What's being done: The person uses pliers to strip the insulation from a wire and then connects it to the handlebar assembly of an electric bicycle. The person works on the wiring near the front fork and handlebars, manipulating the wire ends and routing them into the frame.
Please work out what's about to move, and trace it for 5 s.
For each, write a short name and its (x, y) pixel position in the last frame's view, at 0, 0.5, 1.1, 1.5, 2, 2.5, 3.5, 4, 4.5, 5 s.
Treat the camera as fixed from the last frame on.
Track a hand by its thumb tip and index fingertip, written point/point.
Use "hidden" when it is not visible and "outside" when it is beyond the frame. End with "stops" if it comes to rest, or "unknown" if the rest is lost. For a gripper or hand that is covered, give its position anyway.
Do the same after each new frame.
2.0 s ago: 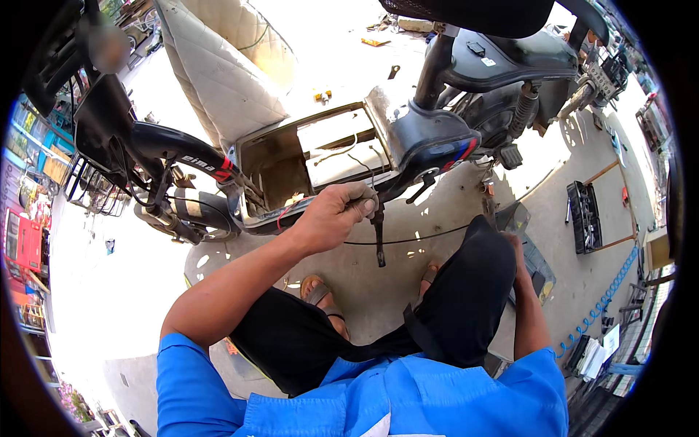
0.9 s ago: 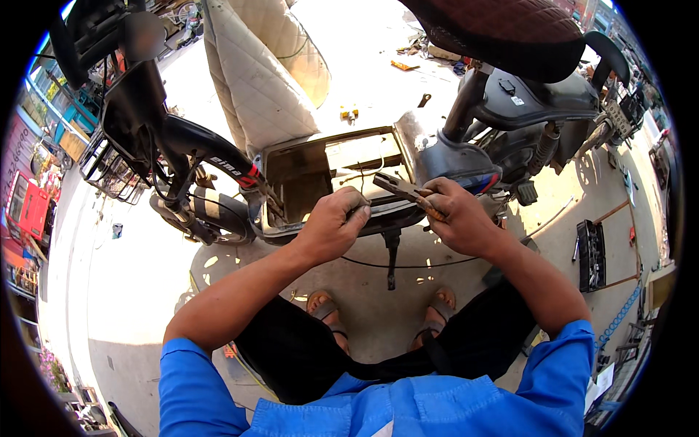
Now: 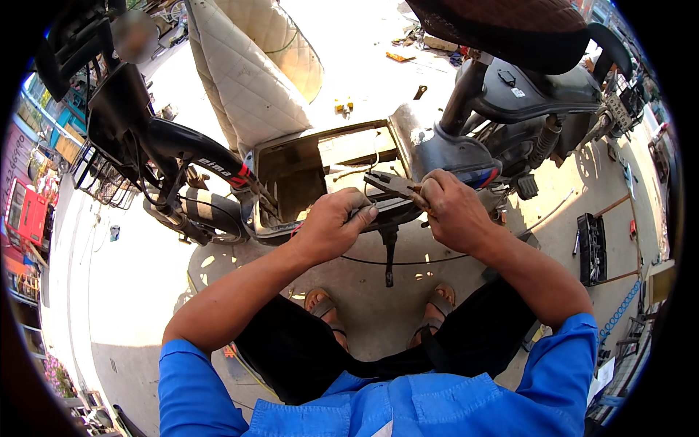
orange-handled pliers: (413, 193) (417, 205) (420, 204) (417, 210) (413, 212) (410, 203) (400, 188) stops
thin dark wire: (365, 192) (366, 200) (369, 194) (372, 180) (376, 177) (374, 169) (359, 166) stops
left hand: (372, 214)/(365, 215) (357, 222)/(354, 222) (358, 218)/(361, 216) (366, 207)/(366, 208) (366, 202)/(372, 207) (364, 185)/(367, 192) (358, 169)/(357, 193) (352, 167)/(345, 190) stops
right hand: (426, 203)/(430, 196) (437, 221)/(436, 212) (441, 228)/(434, 217) (439, 239)/(419, 230) (436, 243)/(427, 238) (428, 229)/(421, 229) (418, 206)/(414, 201) (421, 205)/(414, 198) stops

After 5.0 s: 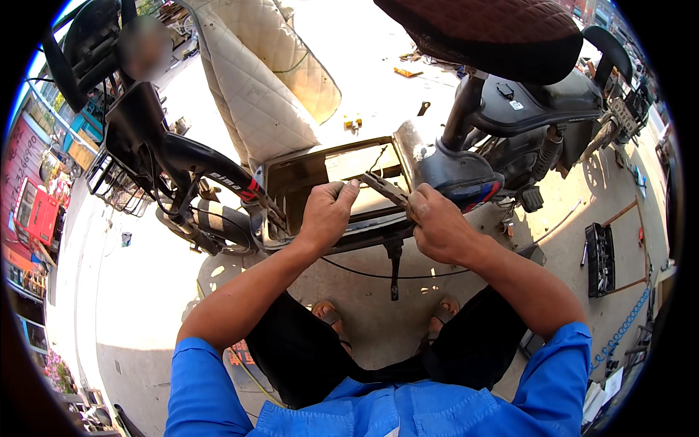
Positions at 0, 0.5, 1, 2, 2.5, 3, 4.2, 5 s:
orange-handled pliers: (402, 198) (401, 203) (404, 204) (423, 186) (425, 187) (410, 196) (418, 235) (417, 251)
thin dark wire: (362, 178) (360, 179) (358, 178) (363, 175) (366, 175) (367, 176) (361, 214) (360, 238)
left hand: (355, 182)/(352, 205) (351, 178)/(345, 205) (345, 175)/(339, 204) (345, 186)/(336, 209) (349, 183)/(352, 206) (364, 188)/(361, 184) (352, 216)/(333, 239) (356, 238)/(323, 248)
right hand: (425, 220)/(417, 213) (421, 227)/(418, 219) (421, 237)/(414, 226) (437, 223)/(430, 218) (437, 216)/(434, 213) (428, 222)/(425, 218) (453, 259)/(420, 258) (452, 271)/(427, 275)

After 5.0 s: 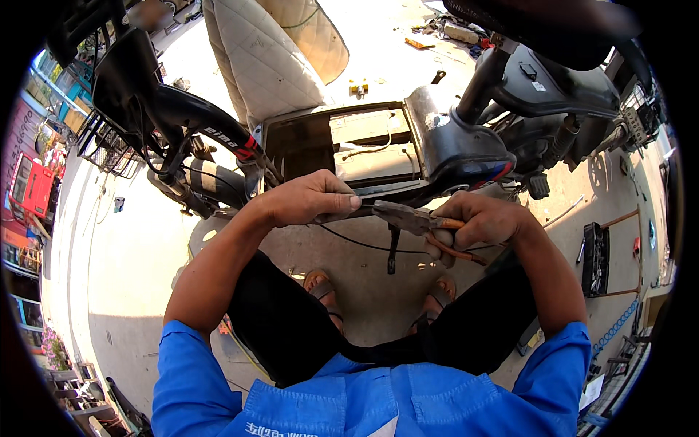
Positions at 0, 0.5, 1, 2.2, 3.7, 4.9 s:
orange-handled pliers: (426, 224) (417, 213) (409, 185) (413, 182) (399, 207) (382, 187)
thin dark wire: (367, 204) (359, 178) (360, 137) (345, 132) (339, 170) (333, 143)
left hand: (362, 205)/(325, 213) (351, 171)/(327, 200) (354, 138)/(353, 169) (337, 138)/(345, 172) (339, 187)/(330, 197) (333, 143)/(340, 171)
right hand: (462, 249)/(434, 251) (447, 244)/(422, 240) (423, 215)/(404, 206) (436, 229)/(417, 218) (434, 248)/(403, 236) (400, 226)/(381, 217)

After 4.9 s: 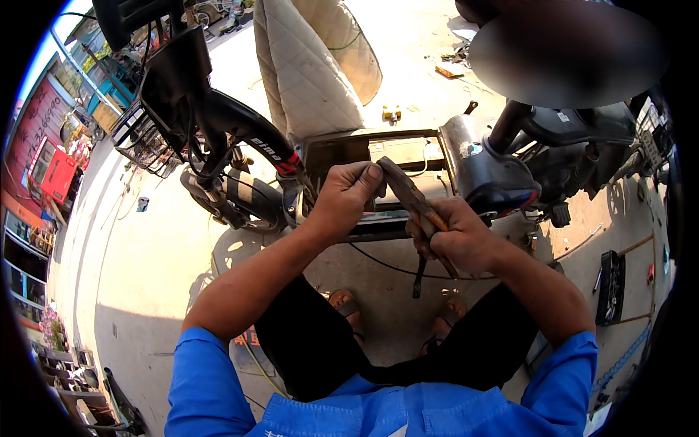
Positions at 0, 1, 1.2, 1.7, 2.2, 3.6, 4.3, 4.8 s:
orange-handled pliers: (422, 209) (432, 200) (432, 203) (437, 204) (432, 201) hidden hidden hidden
thin dark wire: (378, 165) (378, 157) (379, 161) (385, 162) (387, 153) (372, 150) (339, 141) (274, 173)
left hand: (379, 165)/(382, 192) (368, 165)/(376, 181) (369, 166)/(377, 184) (375, 166)/(383, 186) (380, 162)/(383, 179) (372, 156)/(383, 164) (348, 150)/(357, 154) (259, 154)/(270, 161)
right hand: (436, 246)/(419, 238) (455, 236)/(434, 229) (459, 240)/(432, 230) (466, 245)/(436, 226) (451, 239)/(427, 224) (500, 311)/(499, 307) (489, 210)/(484, 201) (288, 208)/(290, 203)

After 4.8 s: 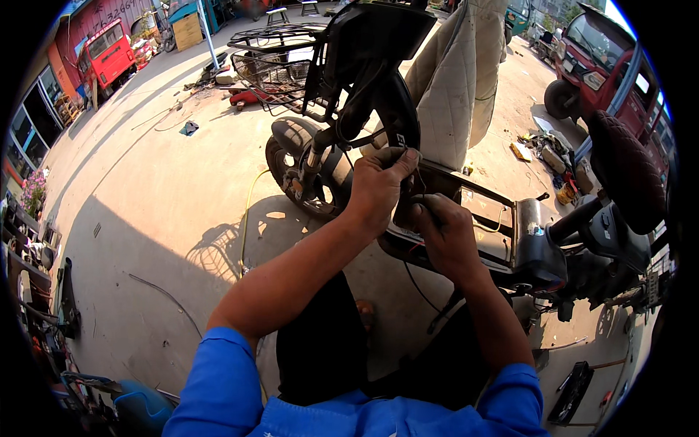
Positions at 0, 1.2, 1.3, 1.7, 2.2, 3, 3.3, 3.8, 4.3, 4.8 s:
thin dark wire: (419, 175) (382, 132) (382, 132) (378, 133) (380, 131) (365, 134) (366, 139) (359, 137) (377, 134) (381, 134)
left hand: (415, 152)/(420, 163) (370, 138)/(371, 138) (370, 137)/(371, 139) (361, 132)/(367, 143) (360, 131)/(367, 148) (352, 132)/(371, 145) (346, 130)/(364, 144) (345, 134)/(364, 148) (364, 142)/(365, 142) (380, 142)/(376, 142)
right hand: (419, 211)/(416, 206) (381, 152)/(375, 164) (380, 148)/(375, 161) (382, 139)/(382, 152) (386, 135)/(386, 149) (385, 128)/(377, 127) (391, 128)/(385, 129) (386, 136)/(374, 134) (399, 135)/(392, 146) (410, 147)/(416, 147)

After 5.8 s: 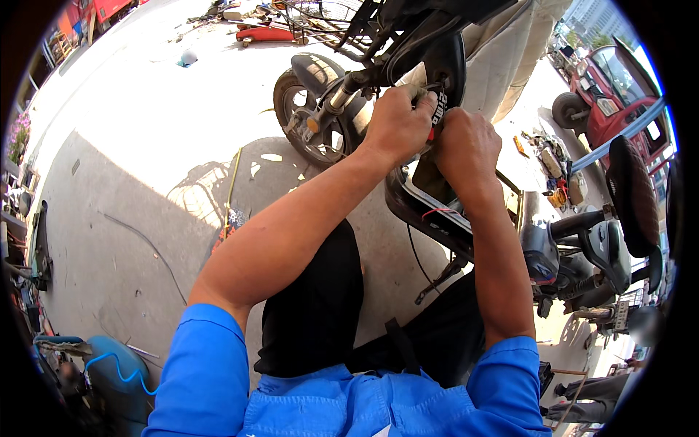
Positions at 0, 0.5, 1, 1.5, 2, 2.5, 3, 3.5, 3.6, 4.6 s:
left hand: (432, 96)/(428, 106) (436, 102)/(443, 113) (429, 100)/(439, 111) (423, 97)/(432, 111) (424, 97)/(431, 111) (416, 95)/(426, 105) (419, 92)/(425, 108) (414, 96)/(421, 107) (414, 93)/(421, 102) (403, 90)/(411, 98)
right hand: (449, 129)/(448, 133) (426, 143)/(425, 143) (423, 143)/(430, 123) (410, 149)/(422, 119) (412, 159)/(424, 129) (426, 169)/(433, 154) (440, 183)/(442, 179) (443, 184)/(444, 182) (444, 185)/(446, 183) (459, 194)/(459, 193)

